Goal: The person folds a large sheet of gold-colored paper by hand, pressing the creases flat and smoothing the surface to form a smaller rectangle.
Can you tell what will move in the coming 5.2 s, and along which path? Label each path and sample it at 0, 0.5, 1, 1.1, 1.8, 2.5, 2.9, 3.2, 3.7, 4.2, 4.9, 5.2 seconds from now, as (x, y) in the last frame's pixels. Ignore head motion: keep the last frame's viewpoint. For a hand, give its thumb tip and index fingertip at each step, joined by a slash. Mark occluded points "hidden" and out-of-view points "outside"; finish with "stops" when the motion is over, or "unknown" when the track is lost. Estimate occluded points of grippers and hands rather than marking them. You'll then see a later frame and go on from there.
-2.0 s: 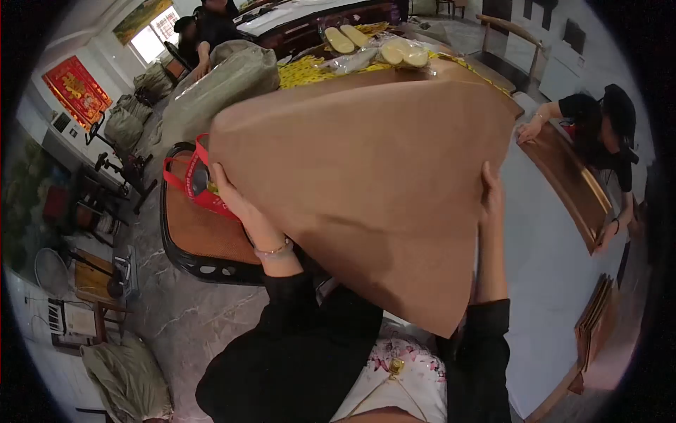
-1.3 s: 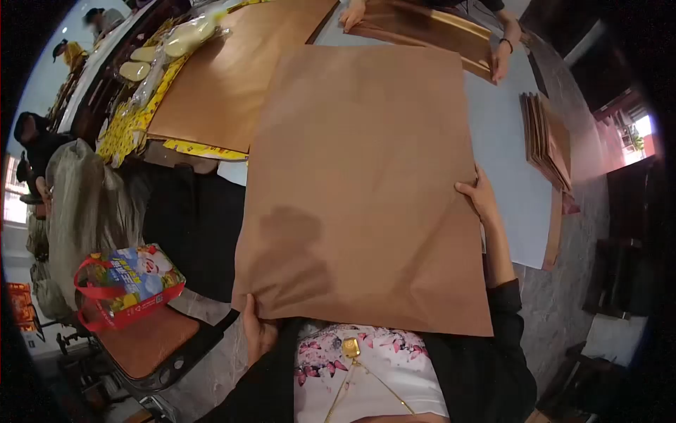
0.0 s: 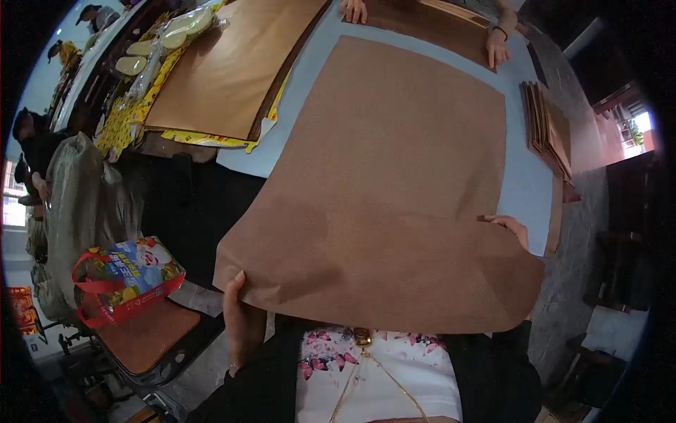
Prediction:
large gold paper sheet: (389, 190) (395, 167) (405, 167) (409, 140) (399, 108) (415, 112) (413, 134) (419, 150) (419, 153) (427, 164) (457, 60) outside
left hand: (238, 277)/(249, 260) (283, 195)/(278, 161) (281, 158)/(283, 153) (283, 152)/(280, 143) (297, 122)/(297, 119) (314, 116)/(302, 108) (329, 101)/(306, 78) (321, 121)/(305, 114) (301, 163)/(298, 175) (292, 172)/(298, 176) outside outside
right hand: (492, 228)/(489, 223) (494, 214)/(493, 217) (503, 202)/(500, 207) (503, 196)/(500, 200) (518, 170)/(511, 169) (522, 179)/(518, 185) (520, 187)/(516, 197) (518, 201)/(513, 210) (533, 178)/(528, 185) (525, 224)/(512, 228) (576, 87)/(570, 77) (604, 100)/(597, 88)

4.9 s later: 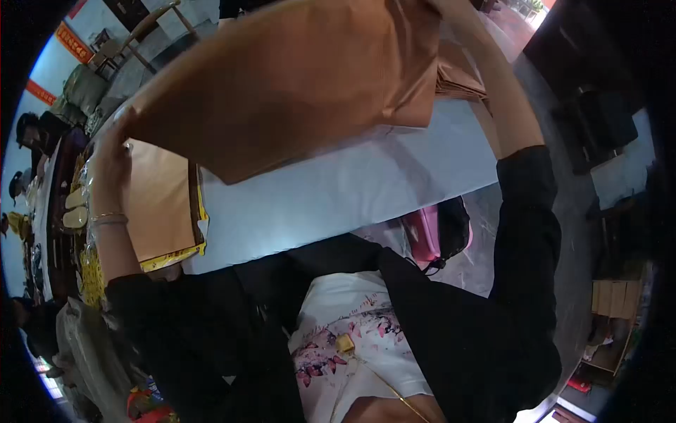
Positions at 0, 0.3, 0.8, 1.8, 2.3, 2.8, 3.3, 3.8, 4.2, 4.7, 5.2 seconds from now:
large gold paper sheet: (301, 85) (239, 44) (299, 144) (314, 161) (318, 161) (317, 166) (317, 167) (316, 167) (316, 168) (306, 170) (310, 171)
left hand: (123, 116)/(127, 117) (57, 155)/(54, 145) (210, 211)/(212, 216) (228, 222)/(229, 233) (229, 224)/(229, 234) (231, 231)/(228, 240) (233, 230)/(229, 238) (235, 231)/(231, 239) (234, 235)/(230, 244) (232, 248)/(230, 251) (235, 252)/(231, 253)
right hand: (425, 19)/(417, 13) (455, 9)/(445, 3) (415, 147)/(415, 148) (432, 167)/(434, 174) (431, 173)/(436, 176) (431, 177)/(434, 170) stops

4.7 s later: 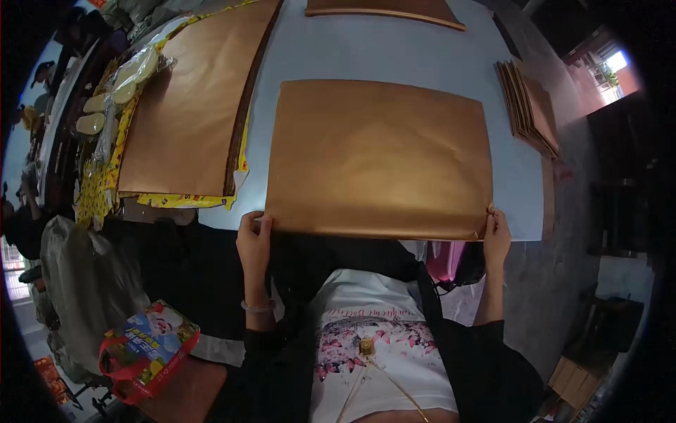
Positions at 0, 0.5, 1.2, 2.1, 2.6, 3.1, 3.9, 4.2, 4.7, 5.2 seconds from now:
large gold paper sheet: (380, 159) (385, 162) (385, 161) (389, 148) (393, 148) (389, 149) (389, 148) (388, 148) (387, 147) (367, 149)
left hand: (268, 215)/(262, 215) (270, 219)/(264, 218) (271, 219)/(264, 220) (270, 197)/(265, 200) (271, 200)/(266, 203) (274, 200)/(268, 203) stops
right hand: (492, 216)/(491, 210) (492, 217)/(491, 211) (489, 218)/(490, 206) (490, 210)/(490, 192) (491, 204)/(494, 195) (488, 204)/(493, 195) (491, 202)/(494, 193) (491, 202)/(493, 193) (490, 204)/(493, 193) (488, 200)/(490, 188)

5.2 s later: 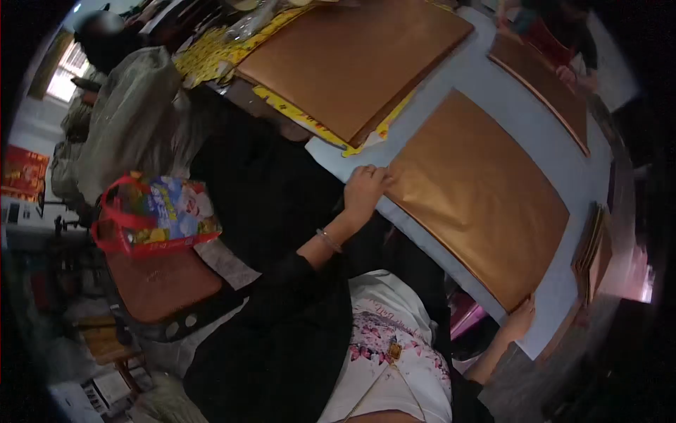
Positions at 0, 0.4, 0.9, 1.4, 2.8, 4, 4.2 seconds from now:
large gold paper sheet: (481, 196) (484, 200) (485, 199) (478, 197) (499, 213) stops
left hand: (389, 181)/(384, 175) (395, 188)/(400, 180) (406, 198)/(409, 192) (418, 207)/(410, 183) (416, 199)/(416, 173) stops
right hand: (526, 300)/(532, 292) (528, 302)/(536, 292) (526, 305)/(536, 292) (525, 301)/(532, 294) (418, 173)/(439, 157) (522, 289)/(537, 284) (522, 263)/(539, 258)

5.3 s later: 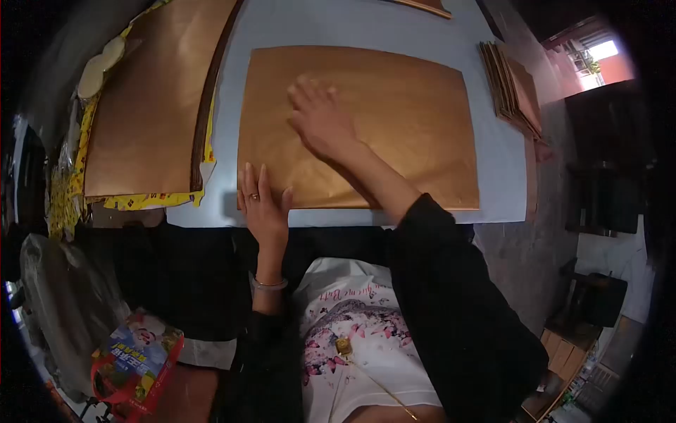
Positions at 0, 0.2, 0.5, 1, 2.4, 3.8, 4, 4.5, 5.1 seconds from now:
large gold paper sheet: (359, 127) (365, 127) (361, 126) (341, 121) (334, 118) (372, 140) (375, 138) (395, 145) (384, 139)
left hand: (289, 188)/(264, 167) (289, 188)/(263, 166) (290, 188)/(263, 166) (292, 190)/(263, 169) (293, 189)/(263, 169) (275, 182)/(253, 165) (285, 181)/(253, 164) unknown
right hand: (298, 117)/(299, 91) (279, 117)/(279, 92) (407, 76)/(413, 63) (444, 80)/(450, 70) (264, 149)/(244, 140) (291, 192)/(280, 167) (310, 196)/(302, 170) (402, 189)/(410, 164) (454, 189)/(465, 169)

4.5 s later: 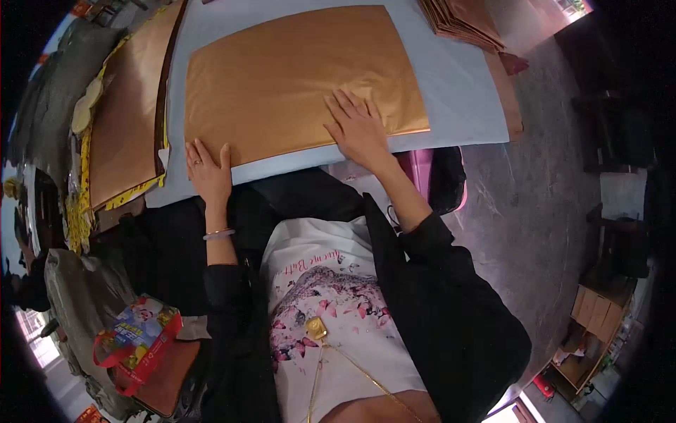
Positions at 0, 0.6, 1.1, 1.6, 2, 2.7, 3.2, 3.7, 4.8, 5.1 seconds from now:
large gold paper sheet: (304, 85) (294, 83) (266, 90) (256, 86) (265, 82) (265, 80) (260, 73) (255, 87) (271, 83) (282, 82)
right hand: (327, 125)/(329, 99) (393, 113)/(402, 90) (286, 112)/(288, 85) (254, 111)/(256, 89) (389, 71)/(400, 54) (396, 71)/(407, 55) (248, 127)/(245, 102) (271, 143)/(263, 116) (392, 107)/(399, 83) (390, 106)/(399, 83)

